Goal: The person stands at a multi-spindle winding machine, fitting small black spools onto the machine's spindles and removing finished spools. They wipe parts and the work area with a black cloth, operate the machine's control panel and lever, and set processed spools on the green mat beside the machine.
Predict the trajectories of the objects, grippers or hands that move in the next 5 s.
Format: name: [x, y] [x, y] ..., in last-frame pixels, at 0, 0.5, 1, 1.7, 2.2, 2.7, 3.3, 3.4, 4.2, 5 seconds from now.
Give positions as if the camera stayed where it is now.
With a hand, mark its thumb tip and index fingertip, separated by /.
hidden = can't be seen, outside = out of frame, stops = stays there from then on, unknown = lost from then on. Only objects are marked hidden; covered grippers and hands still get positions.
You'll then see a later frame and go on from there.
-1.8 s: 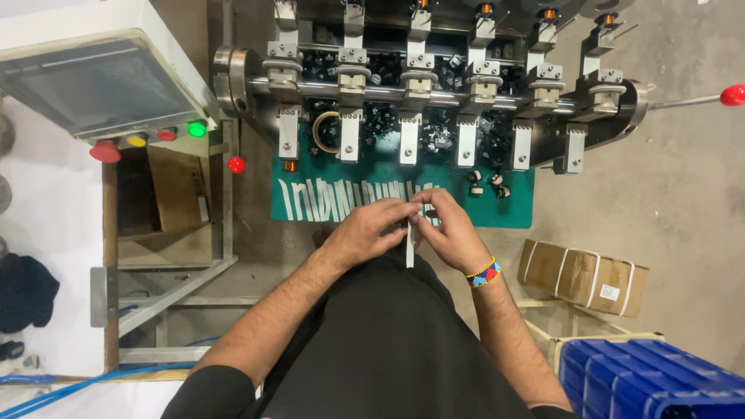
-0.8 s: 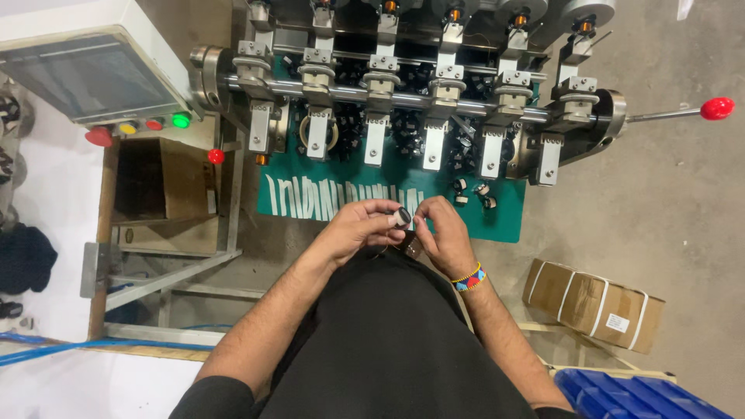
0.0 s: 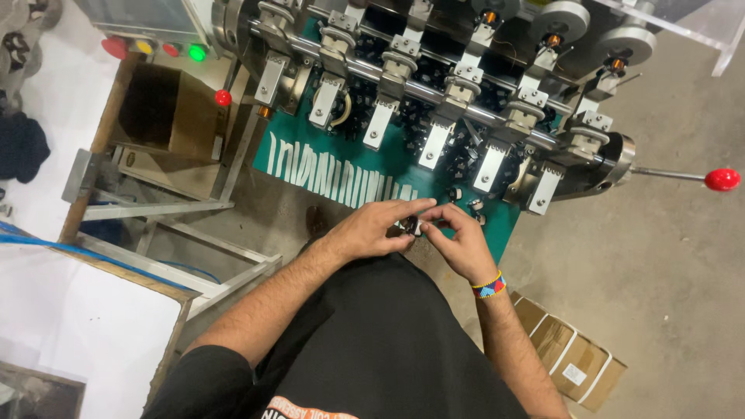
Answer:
black spool wrapped in white tape: [412, 226] [413, 221] [456, 215] [463, 209] stops
copper-wound black spool: [265, 112] [265, 112] [265, 112] [265, 112] [247, 155] [352, 173] [415, 186] [406, 184] [352, 175] [322, 195]
white tape strip: hidden hidden hidden [417, 207] [417, 207] [417, 207] [417, 207] [417, 207] [370, 215] [353, 214]
left hand: [409, 237]/[432, 198] [412, 231]/[411, 216] [273, 85]/[252, 69] [264, 127]/[270, 130] [240, 172]/[253, 147] [348, 178]/[366, 166] [406, 199]/[411, 178] [399, 195]/[402, 174] [354, 194]/[359, 164] [317, 189]/[335, 195]
right hand: [426, 224]/[425, 216] [412, 240]/[415, 220] [442, 213]/[454, 212] [270, 121]/[270, 120] [278, 155]/[274, 182] [364, 194]/[359, 198] [403, 225]/[399, 224] [411, 219]/[408, 210] [363, 202]/[368, 188] [342, 203]/[340, 196]

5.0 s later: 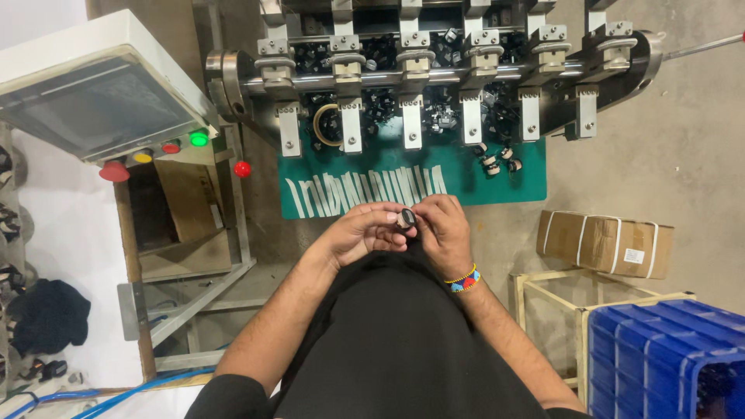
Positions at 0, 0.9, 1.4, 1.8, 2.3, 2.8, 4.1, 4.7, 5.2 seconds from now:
copper-wound black spool: [405, 219] [503, 205] [518, 210] [519, 174] hidden hidden hidden hidden hidden
white tape strip: [400, 220] [466, 209] [473, 219] [493, 185] hidden hidden hidden hidden hidden
handful of empty black spools: hidden hidden hidden hidden hidden hidden [396, 177] [439, 183] [509, 187]
left hand: [390, 215]/[405, 212] [496, 223]/[511, 170] [499, 203]/[495, 208] [469, 160]/[444, 121] [443, 142]/[449, 116] [443, 138]/[443, 116] [386, 144]/[408, 149] [443, 152]/[453, 163] [528, 160]/[527, 174]
right hand: [418, 217]/[415, 211] [507, 201]/[507, 197] [532, 219]/[525, 197] [511, 179]/[520, 165] [504, 241]/[504, 244] [500, 241]/[497, 241] [441, 142]/[443, 116] [470, 150]/[473, 141] [534, 183]/[530, 171]

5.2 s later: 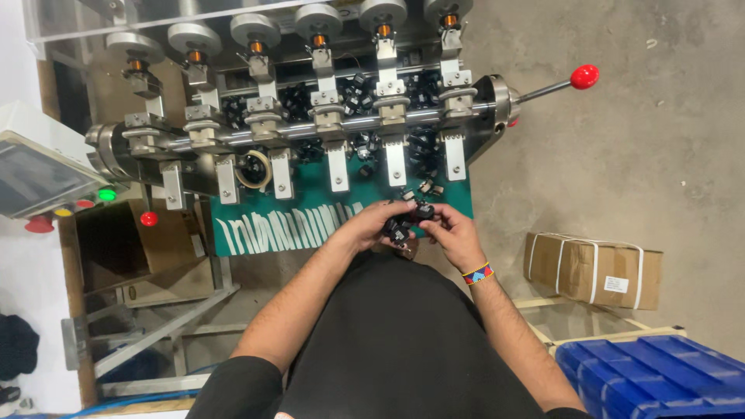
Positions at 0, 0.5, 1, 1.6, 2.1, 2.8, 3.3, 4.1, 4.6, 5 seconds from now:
handful of empty black spools: [398, 228] [399, 242] [386, 216] [375, 233] [359, 246] [348, 254] [337, 249] [309, 245] [284, 244] [267, 230]
empty black spool: [425, 211] [453, 189] [457, 182] stops
empty black spool: hidden hidden [403, 211] [402, 197] stops
empty black spool: hidden hidden hidden hidden hidden [346, 236] [348, 208] [341, 199] stops
left hand: [411, 201]/[420, 213] [399, 229]/[403, 216] [400, 220]/[401, 202] [372, 212]/[377, 198] [354, 217]/[363, 221] [347, 225]/[358, 228] [337, 235]/[349, 228] [308, 228]/[325, 220] [284, 236]/[296, 224] [265, 231]/[277, 216]
right hand: [424, 223]/[423, 210] [458, 187]/[446, 188] [432, 206]/[414, 209] [406, 200]/[405, 193] [394, 200]/[389, 196] [349, 245]/[365, 230] [356, 210]/[356, 202] [336, 218]/[332, 209] [308, 215]/[308, 213] [306, 207]/[299, 210]

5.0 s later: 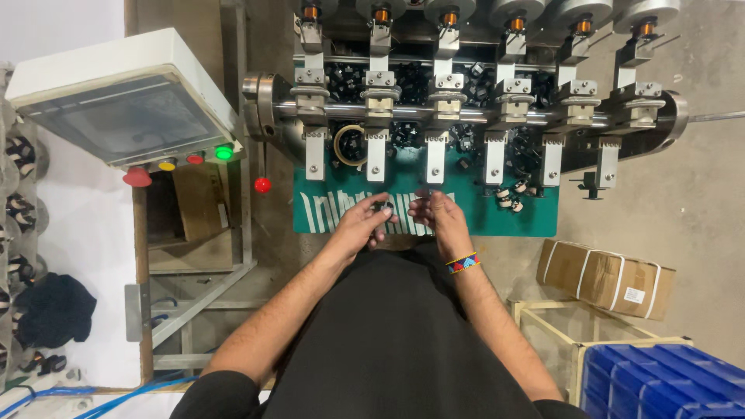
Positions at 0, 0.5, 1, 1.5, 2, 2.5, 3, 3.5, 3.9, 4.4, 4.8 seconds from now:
empty black spool: hidden [343, 221] [330, 223] [338, 223] [317, 192] [319, 189] [314, 188] [314, 188] [314, 188] hidden hidden
left hand: [386, 212]/[386, 198] [346, 207]/[351, 199] [344, 220]/[343, 216] [333, 204]/[345, 216] [277, 209]/[299, 225] [288, 211]/[308, 225] [297, 191]/[315, 196] [300, 179]/[316, 186] [372, 249]/[356, 252] [400, 303]/[388, 315] [396, 294]/[393, 316]
right hand: [434, 192]/[417, 194] [382, 197]/[375, 201] [389, 188]/[373, 191] [346, 228]/[342, 213] [331, 187]/[323, 190] [333, 178]/[323, 186] [369, 236]/[374, 224] [496, 191]/[529, 179] [488, 186]/[504, 174] [503, 211]/[504, 190] [502, 212]/[502, 189]

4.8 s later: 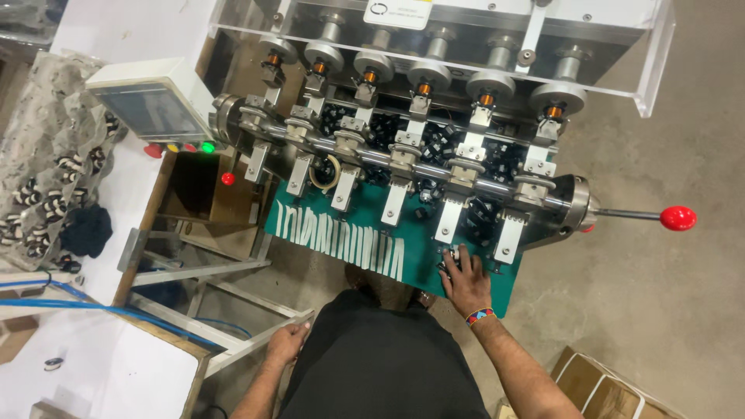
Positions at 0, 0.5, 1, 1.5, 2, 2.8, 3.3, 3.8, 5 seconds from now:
black cloth: [86, 230] [86, 230] [86, 230] [86, 230] [86, 230] [172, 204] [308, 269] [358, 279] [383, 278]
bunch of taped black spools: [449, 260] [442, 252] [367, 263] [163, 350] [102, 378] hidden hidden hidden hidden
left hand: [314, 316]/[306, 337] [313, 325]/[308, 332] [281, 328]/[279, 333] [97, 347]/[105, 342] [64, 279]/[55, 272] [126, 241]/[118, 232] [252, 270]/[258, 266] [328, 277]/[336, 243] [334, 298]/[376, 243]
right hand: [440, 273]/[444, 250] [434, 262]/[436, 248] [361, 266]/[363, 251] [168, 360]/[155, 352] [127, 387]/[95, 372] [242, 288]/[250, 272] [304, 259]/[296, 245] [355, 285]/[347, 284] [345, 326]/[363, 286]

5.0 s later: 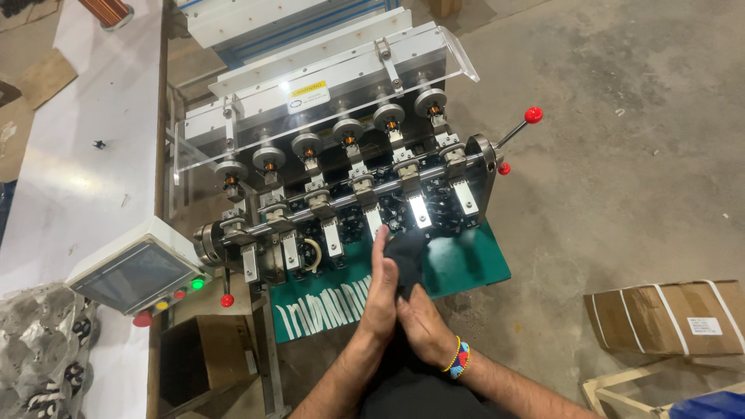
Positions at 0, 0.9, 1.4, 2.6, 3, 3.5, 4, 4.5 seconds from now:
black cloth: [406, 265] [433, 282] [445, 265] [380, 283] [395, 279] [386, 280] [392, 261] [417, 260]
left hand: [384, 264]/[386, 232] [458, 368]/[459, 277] [435, 292]/[420, 256] [359, 263]/[359, 233] [396, 270]/[406, 268] [371, 257]/[396, 261] [346, 302]/[363, 220] [402, 353]/[429, 275]
right hand: [404, 302]/[397, 272] [441, 251]/[440, 266] [464, 235]/[420, 226] [382, 298]/[371, 263] [393, 274]/[381, 275] [380, 282]/[373, 282] [384, 307]/[355, 281] [404, 277]/[404, 259]

